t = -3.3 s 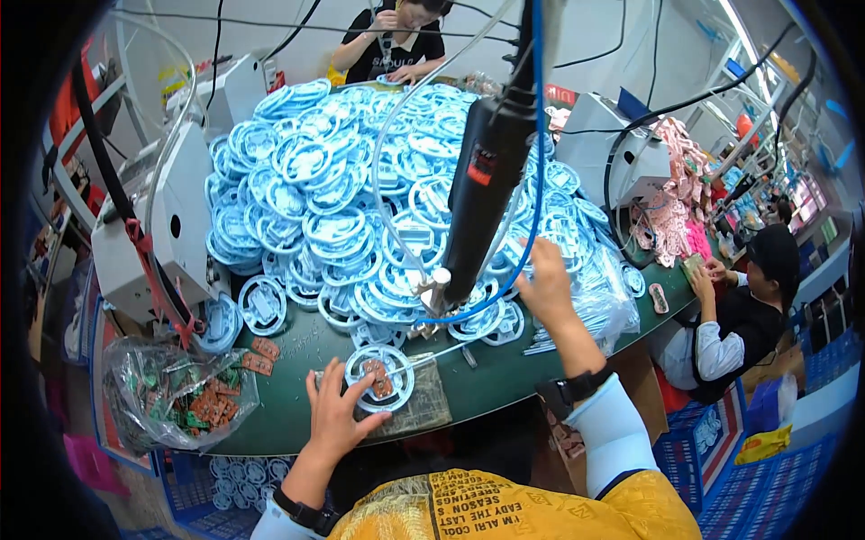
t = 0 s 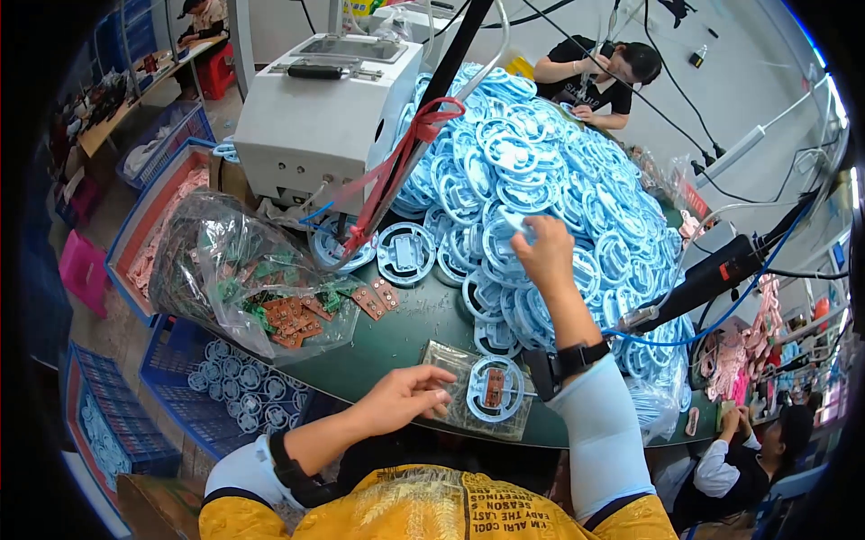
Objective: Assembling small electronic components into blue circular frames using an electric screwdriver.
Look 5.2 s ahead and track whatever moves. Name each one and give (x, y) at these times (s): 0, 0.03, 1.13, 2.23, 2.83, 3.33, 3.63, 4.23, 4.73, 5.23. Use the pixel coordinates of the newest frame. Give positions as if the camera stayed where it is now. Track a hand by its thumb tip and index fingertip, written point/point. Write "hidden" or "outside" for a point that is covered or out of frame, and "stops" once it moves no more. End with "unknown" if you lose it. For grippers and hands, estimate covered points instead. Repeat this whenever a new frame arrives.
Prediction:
black electric screwdriver: (705, 279) (705, 279) (705, 279) (705, 279) (705, 279) (705, 279) (705, 279) (691, 287) (658, 299) (667, 295)
blue circular frame base: (495, 389) (495, 389) (484, 392) (488, 391) (487, 391) (486, 390) (485, 391) (491, 388) (479, 395) (476, 391)
blue circular frame cover: (511, 240) (512, 239) (489, 389) (493, 389) (490, 390) (489, 389) (487, 390) (491, 381) hidden hidden
thin light blue plastic rod: (522, 393) (522, 393) (559, 413) (558, 397) (560, 397) (560, 396) (554, 399) (547, 393) (535, 410) (533, 411)
left hand: (443, 392)/(453, 376) (449, 393)/(457, 377) (463, 384)/(471, 372) (464, 388)/(477, 373) (461, 388)/(475, 373) (461, 386)/(475, 371) (472, 382)/(471, 378) (454, 383)/(472, 371) (473, 379)/(477, 360) (472, 416)/(476, 368)
right hand: (519, 243)/(526, 225) (525, 241)/(532, 224) (481, 434)/(498, 361) (477, 428)/(493, 360) unknown

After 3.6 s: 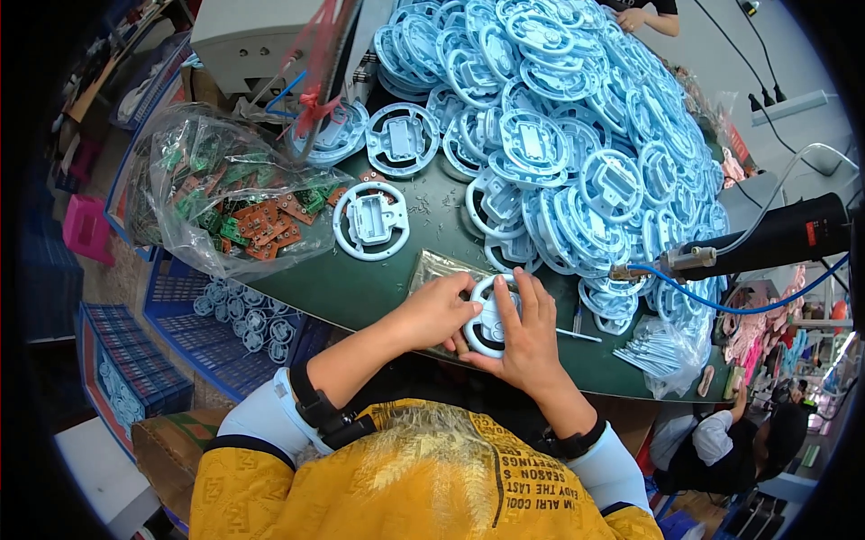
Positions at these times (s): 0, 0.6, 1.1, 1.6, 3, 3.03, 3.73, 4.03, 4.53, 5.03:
black electric screwdriver: (765, 236) (750, 225) (744, 236) (754, 242) (723, 209) (710, 210) (613, 186) (748, 261) (708, 247) (745, 293)
blue circular frame base: (493, 317) (501, 317) (485, 324) (482, 318) (485, 321) (483, 322) (480, 319) (489, 322) (483, 316) (480, 303)
thin light blue plastic rod: (573, 335) (571, 332) (553, 348) (550, 347) (553, 353) (551, 351) (557, 350) (559, 350) (544, 342) (564, 333)
left hand: (478, 305)/(479, 299) (456, 306)/(478, 294) (480, 303)/(486, 280) (475, 346)/(484, 289) (469, 347)/(470, 255) (469, 347)/(471, 256) (468, 348)/(466, 275) (481, 347)/(493, 274) (485, 344)/(495, 306) (471, 342)/(477, 268)
right hand: (468, 353)/(498, 279) (741, 245)/(749, 220) (757, 224)/(748, 155) (782, 201)/(779, 146) (704, 206)/(717, 118) (696, 210)/(708, 117) (535, 205)/(590, 135) (746, 257)/(770, 199) (669, 240)/(708, 205) (757, 302)/(791, 235)

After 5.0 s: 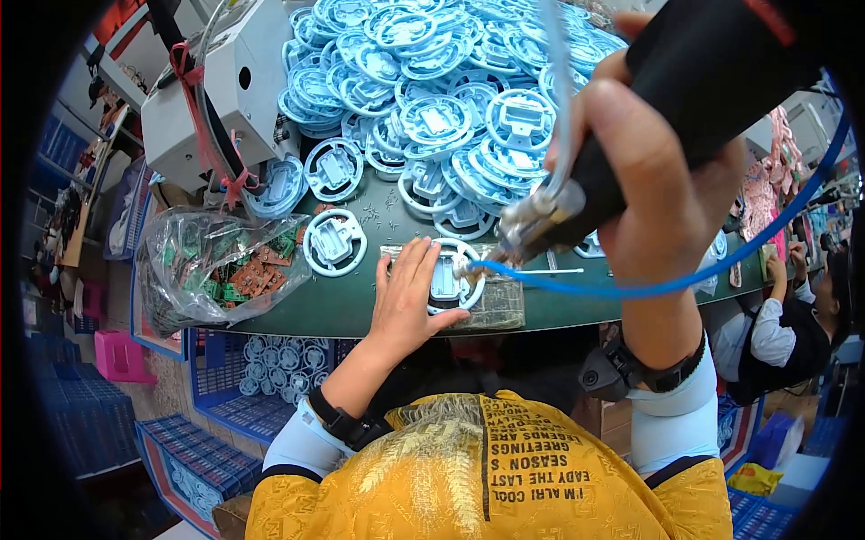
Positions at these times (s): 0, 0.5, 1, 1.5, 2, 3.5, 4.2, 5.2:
black electric screwdriver: (655, 128) (592, 133) (627, 139) (523, 159) (561, 145) (531, 172) (568, 186) (535, 158)
right hand: (597, 102)/(611, 24) (505, 148)/(529, 79) (584, 132)/(584, 21) (419, 199)/(443, 100) (494, 144)/(523, 62) (452, 201)/(476, 119) (517, 162)/(532, 45) (446, 199)/(468, 125)

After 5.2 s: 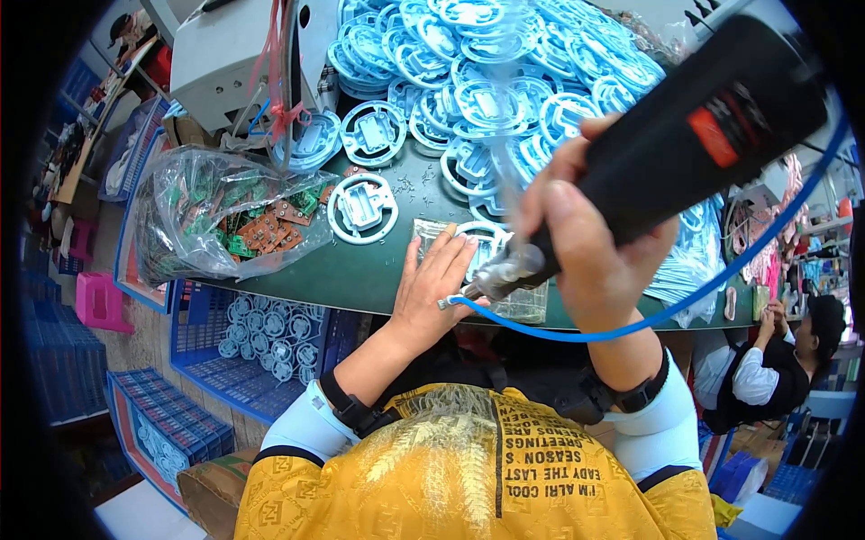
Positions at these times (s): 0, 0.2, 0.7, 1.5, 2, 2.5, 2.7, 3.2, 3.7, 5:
black electric screwdriver: (642, 169) (732, 180) (701, 159) (732, 146) (714, 110) stops
blue circular frame base: (480, 259) (477, 262) (474, 262) (473, 261) (449, 265) (362, 273) (384, 268) (337, 288) hidden hidden
blue circular frame cover: hidden hidden hidden hidden (454, 266) (369, 272) (390, 266) (339, 284) hidden hidden
blue circular frame base: (362, 208) (362, 208) (362, 208) (362, 208) (362, 208) (362, 208) (362, 208) (362, 208) (357, 211) (478, 237)
thin light blue plastic rod: hidden hidden (540, 317) (563, 278) (536, 319) (422, 376) (447, 380) (258, 235) hidden hidden
left hand: (477, 304)/(474, 243) (472, 308)/(471, 248) (498, 299)/(516, 274) (490, 304)/(509, 267) (430, 300)/(443, 251) (356, 302)/(350, 263) (376, 297)/(374, 258) (339, 309)/(329, 270) (267, 362)/(253, 335) (348, 216)/(350, 205)
right hand: (550, 185)/(581, 122) (711, 154)/(703, 87) (661, 140)/(682, 99) (707, 117)/(722, 80) (697, 147)/(716, 129) (455, 295)/(470, 275) (387, 312)/(416, 296) (413, 277)/(432, 271) (389, 248)/(370, 200) (498, 274)/(487, 249)

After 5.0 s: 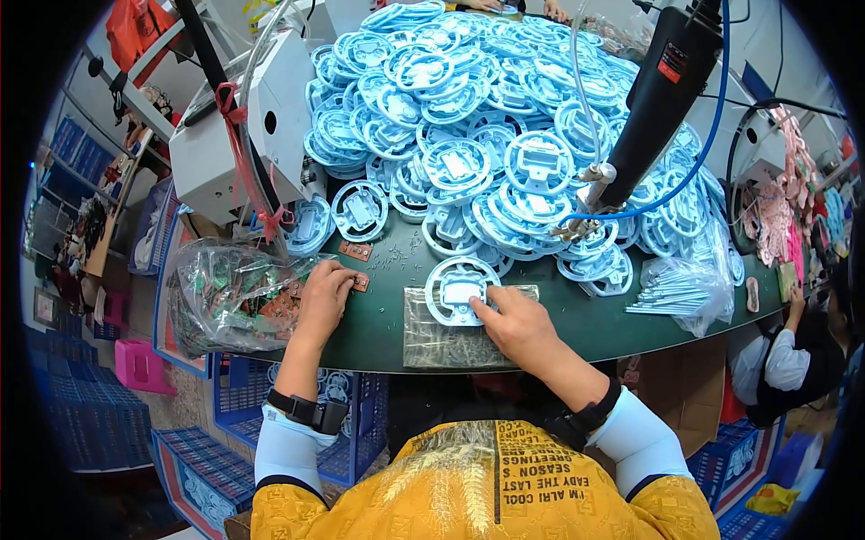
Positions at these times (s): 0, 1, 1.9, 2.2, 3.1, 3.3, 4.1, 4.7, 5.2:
blue circular frame base: (462, 292) (468, 312) (470, 313) (453, 308) (453, 300) stops
brown circuit board: (355, 279) (425, 324) (460, 321) (448, 311) (444, 301) stops
left hand: (353, 284)/(353, 274) (420, 330)/(428, 321) (464, 311)/(468, 304) (441, 308)/(442, 302) (438, 298)/(440, 293) stops
right hand: (492, 321)/(476, 300) (500, 346)/(486, 328) (492, 348)/(482, 331) (509, 335)/(507, 311) (527, 324)/(538, 306) stops

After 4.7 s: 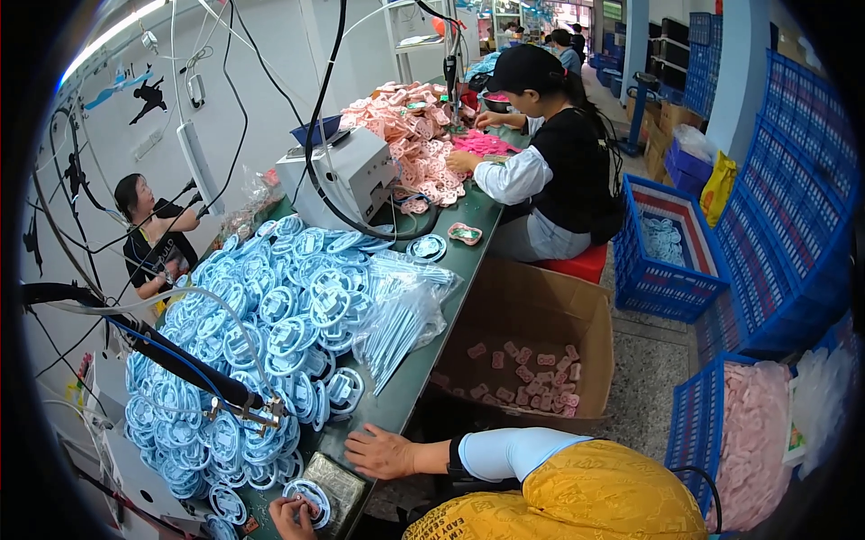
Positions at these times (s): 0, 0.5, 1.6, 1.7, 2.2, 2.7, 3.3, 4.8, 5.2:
thin light blue plastic rod: hidden hidden hidden hidden hidden hidden hidden (362, 423) (349, 457)
left hand: (305, 506)/(302, 503) (305, 506)/(301, 503) (307, 505)/(303, 502) (307, 505)/(303, 502) (313, 509)/(307, 505) (306, 506)/(301, 501) (304, 507)/(299, 502) (342, 512)/(313, 500) (350, 509)/(313, 501)
right hand: (359, 470)/(349, 454) (359, 469)/(349, 453) (363, 466)/(351, 452) (363, 466)/(351, 453) (327, 530)/outside outside outside (368, 422)/(360, 421) (345, 471)/(340, 467)

